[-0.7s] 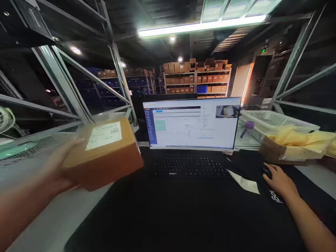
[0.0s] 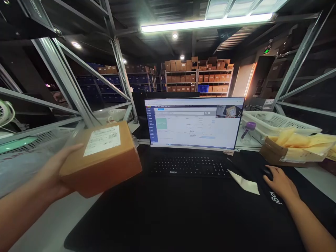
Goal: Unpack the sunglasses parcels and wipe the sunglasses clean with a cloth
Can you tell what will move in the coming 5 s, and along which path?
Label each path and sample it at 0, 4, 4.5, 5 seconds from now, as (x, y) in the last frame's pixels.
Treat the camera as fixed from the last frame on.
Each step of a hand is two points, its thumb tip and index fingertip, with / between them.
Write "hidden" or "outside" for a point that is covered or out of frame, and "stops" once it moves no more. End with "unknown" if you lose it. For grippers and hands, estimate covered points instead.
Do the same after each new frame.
brown cardboard parcel box: (102, 158) hidden hidden (108, 222)
right hand: (264, 174)/(265, 166) (265, 173)/(264, 165) (265, 172)/(267, 165) (239, 171)/(241, 168)

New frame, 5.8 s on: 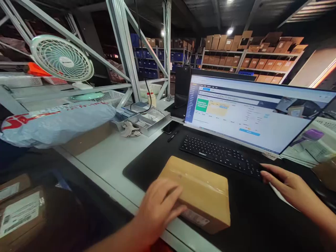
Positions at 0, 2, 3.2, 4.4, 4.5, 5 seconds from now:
brown cardboard parcel box: (195, 194) (194, 191) (198, 194) (192, 189) (191, 192) (185, 194)
black utility knife: (261, 167) (277, 196) (211, 162) (216, 158) (223, 155) (242, 205)
left hand: (182, 201)/(183, 187) (201, 213)/(191, 190) (230, 200)/(207, 193) (191, 182)/(198, 162) (194, 178)/(198, 162) (195, 171)/(194, 164)
right hand: (262, 171)/(257, 166) (279, 191)/(265, 184) (214, 182)/(208, 167) (216, 169)/(211, 161) (227, 167)/(220, 163) (266, 219)/(244, 200)

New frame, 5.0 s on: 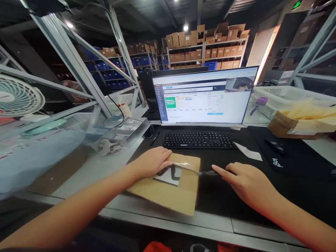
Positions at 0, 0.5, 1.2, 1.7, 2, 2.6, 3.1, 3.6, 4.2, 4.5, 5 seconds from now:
brown cardboard parcel box: (168, 183) (167, 181) (169, 180) (162, 177) (177, 167) (180, 166) (182, 167) (170, 174) (176, 173) (170, 169) (176, 183)
black utility knife: (211, 173) (211, 175) (225, 158) (215, 180) (208, 194) (199, 186) (205, 179) (255, 149) (233, 128) (242, 140) (242, 140)
white sunglasses box with black print: (169, 174) (170, 174) (171, 174) (162, 166) (172, 161) (176, 159) (177, 159) (170, 163) (174, 163) (169, 158) (176, 170)
left hand: (172, 162)/(172, 156) (173, 160)/(170, 157) (172, 157)/(169, 158) (148, 172)/(141, 161) (162, 167)/(149, 162) (167, 163)/(154, 158) (164, 158)/(161, 155) (147, 167)/(141, 155) (154, 170)/(163, 155) (156, 148)/(159, 135) (144, 145)/(156, 147)
right hand: (229, 176)/(213, 169) (234, 175)/(215, 169) (242, 164)/(229, 155) unknown

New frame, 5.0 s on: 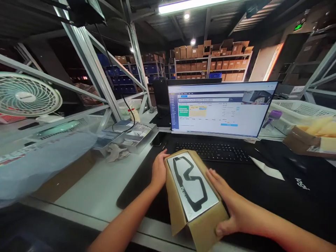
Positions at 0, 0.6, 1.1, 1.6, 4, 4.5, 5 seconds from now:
brown cardboard parcel box: (193, 200) (216, 196) (232, 182) (221, 188) (78, 178) stops
white sunglasses box with black print: (191, 184) (216, 178) hidden hidden (205, 184) stops
white translucent wrapped pouch: hidden hidden hidden hidden (170, 149) (164, 159) (173, 154)
left hand: (160, 154)/(170, 157) (209, 152)/(196, 158) (201, 183)/(190, 151) (213, 190)/(217, 144) (44, 215)/(25, 218) (169, 172)/(162, 160) (170, 153)/(166, 148)
right hand: (216, 234)/(206, 171) (233, 212)/(227, 166) (259, 206)/(234, 166) unknown

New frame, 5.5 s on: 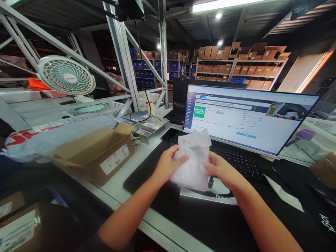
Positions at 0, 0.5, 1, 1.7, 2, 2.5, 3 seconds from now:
white translucent wrapped pouch: (193, 161) (207, 152) (204, 157) (216, 165) (212, 161) (201, 157) (197, 154)
left hand: (190, 156)/(187, 149) (190, 158)/(189, 153) (179, 149)/(176, 152) (204, 176)/(190, 153) (197, 165)/(185, 151) (175, 150)/(176, 144) (171, 153)/(168, 149)
right hand: (202, 163)/(195, 153) (213, 155)/(207, 150) (217, 158)/(207, 149) (234, 142)/(227, 143) (233, 144)/(230, 140) (230, 154)/(230, 161) (222, 153)/(219, 154)

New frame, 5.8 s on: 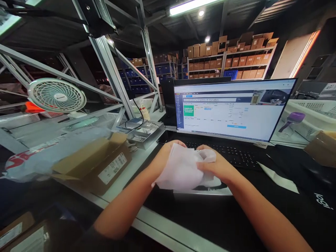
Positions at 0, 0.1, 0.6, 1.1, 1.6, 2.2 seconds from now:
white translucent wrapped pouch: (184, 168) (188, 160) (189, 148) (180, 168) (173, 172) (174, 178)
left hand: (182, 145)/(181, 146) (173, 140)/(180, 145) (186, 155)/(180, 144) (174, 175)/(175, 161) (182, 185)/(187, 186) (164, 198)/(167, 202)
right hand: (196, 165)/(198, 153) (199, 158)/(201, 144) (199, 152)/(203, 136) (189, 172)/(184, 172) (193, 184)/(190, 183) (196, 188)/(190, 186)

